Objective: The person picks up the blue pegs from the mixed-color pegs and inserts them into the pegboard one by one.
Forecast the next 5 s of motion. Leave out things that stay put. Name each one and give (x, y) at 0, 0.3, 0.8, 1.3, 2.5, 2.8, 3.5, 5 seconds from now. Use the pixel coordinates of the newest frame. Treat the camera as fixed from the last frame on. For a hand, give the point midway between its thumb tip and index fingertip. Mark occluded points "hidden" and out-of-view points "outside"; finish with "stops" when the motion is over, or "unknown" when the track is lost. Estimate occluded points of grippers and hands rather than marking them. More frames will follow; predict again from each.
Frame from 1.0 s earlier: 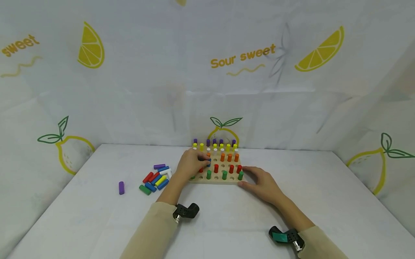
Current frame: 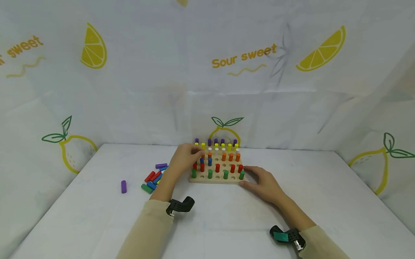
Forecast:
blue peg: (163, 169) (163, 169) (163, 169) (163, 169) (168, 166) (172, 167) (180, 165) (214, 156)
left hand: (209, 153) (199, 147) (183, 151) (175, 163) (176, 166) (180, 166) (187, 166) (220, 153)

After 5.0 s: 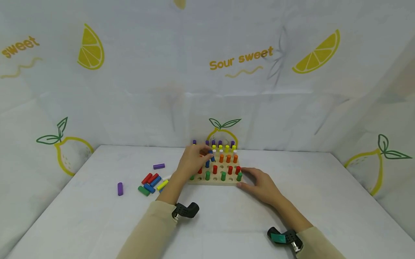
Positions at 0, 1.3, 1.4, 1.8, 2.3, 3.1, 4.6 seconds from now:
left hand: (218, 154) (220, 163) (220, 163) (212, 161) (196, 161) (165, 181) (173, 183)

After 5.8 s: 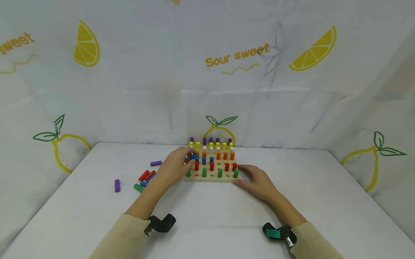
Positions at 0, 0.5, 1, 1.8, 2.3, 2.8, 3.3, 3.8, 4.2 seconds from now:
blue peg: (194, 156) (209, 150) (218, 145) (219, 152) (219, 154) (219, 156) (219, 158) stops
left hand: (200, 159) (216, 153) (225, 146) (226, 153) (226, 155) (226, 158) (226, 160) (227, 160) (223, 161)

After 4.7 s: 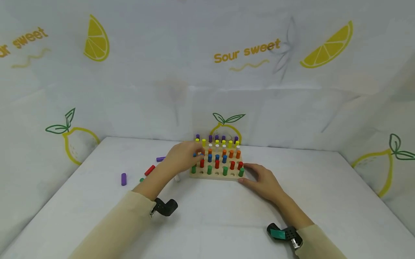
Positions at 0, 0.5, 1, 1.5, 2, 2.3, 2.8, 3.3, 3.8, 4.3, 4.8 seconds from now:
blue peg: hidden (158, 173) (158, 173) (160, 173) (162, 168) (167, 167) (174, 160) (204, 151) (220, 148) (230, 150) (233, 155)
left hand: (208, 157) (177, 160) (164, 171) (165, 175) (166, 170) (172, 168) (180, 161) (210, 153) (227, 151) (237, 153) (240, 157)

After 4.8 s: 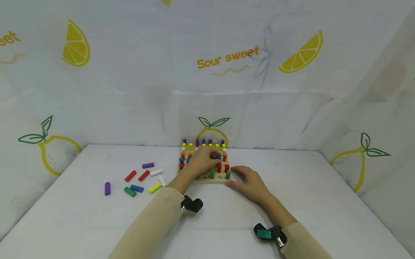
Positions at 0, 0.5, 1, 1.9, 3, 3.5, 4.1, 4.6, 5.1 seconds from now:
blue peg: (137, 189) (137, 189) (137, 189) (137, 189) (136, 187) (139, 180) (165, 161) (192, 154) (214, 150)
left hand: (227, 160) (226, 160) (225, 162) (183, 162) (146, 191) (148, 184) (175, 165) (200, 156) (222, 152)

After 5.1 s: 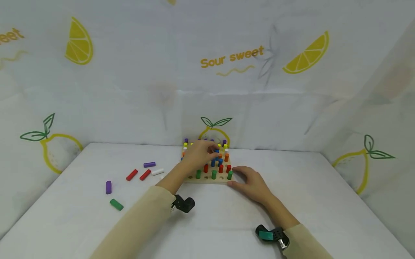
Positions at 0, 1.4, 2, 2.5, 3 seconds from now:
blue peg: (217, 151) (229, 158) (229, 159) (228, 160) hidden
left hand: (224, 153) (236, 159) stops

